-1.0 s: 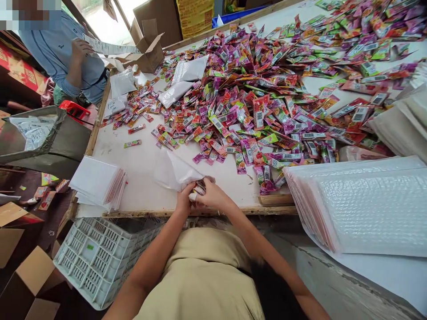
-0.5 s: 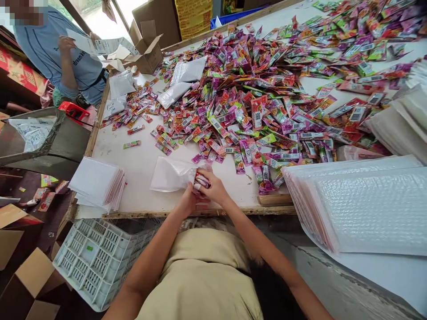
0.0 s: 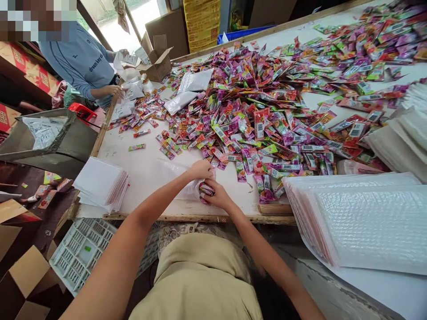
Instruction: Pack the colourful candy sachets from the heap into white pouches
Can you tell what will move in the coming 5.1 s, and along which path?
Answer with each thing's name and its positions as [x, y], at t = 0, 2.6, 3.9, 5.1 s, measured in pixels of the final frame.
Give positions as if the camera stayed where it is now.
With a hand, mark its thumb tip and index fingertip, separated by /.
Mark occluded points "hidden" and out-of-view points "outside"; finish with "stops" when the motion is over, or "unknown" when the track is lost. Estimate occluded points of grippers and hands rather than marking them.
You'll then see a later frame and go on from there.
white bubble pouch: [181, 180] [201, 183] [200, 174] [197, 169]
left hand: [211, 172]/[209, 175] [201, 177]/[204, 168] [210, 185]/[217, 176] [193, 194]/[192, 189]

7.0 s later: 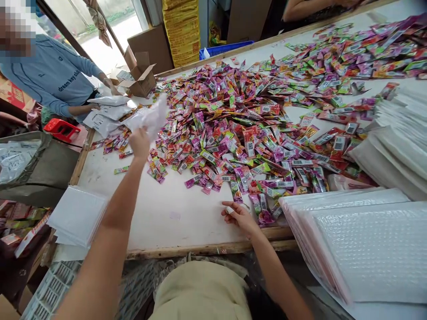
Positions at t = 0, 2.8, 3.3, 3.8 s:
white bubble pouch: [153, 118] [125, 133] stops
large bunch of candy sachets: hidden [229, 62] [231, 192] [231, 154]
left hand: [143, 128]/[142, 129] [190, 94]/[187, 88] [204, 219]/[210, 207] [233, 181]/[232, 169]

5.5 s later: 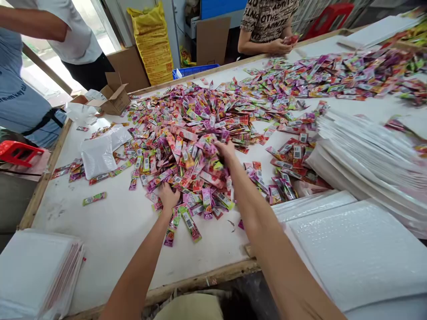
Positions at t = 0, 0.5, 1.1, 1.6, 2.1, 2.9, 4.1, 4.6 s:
large bunch of candy sachets: [193, 169] [173, 176] [187, 184] [195, 188] [187, 184] [187, 184] hidden hidden
right hand: [215, 141]/[222, 135] [182, 166]/[184, 157] [208, 175]/[208, 162] [219, 164]/[218, 159] [211, 164]/[218, 155] [211, 138]/[216, 126] [228, 255]/[227, 241] [226, 260]/[222, 247]

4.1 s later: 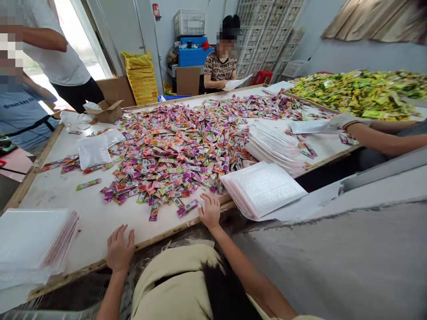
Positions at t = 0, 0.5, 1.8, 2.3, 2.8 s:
left hand: [130, 232]/[126, 226] [128, 235]/[129, 233] [135, 241]/[128, 231] [136, 246]/[131, 232] [134, 238]/[133, 226]

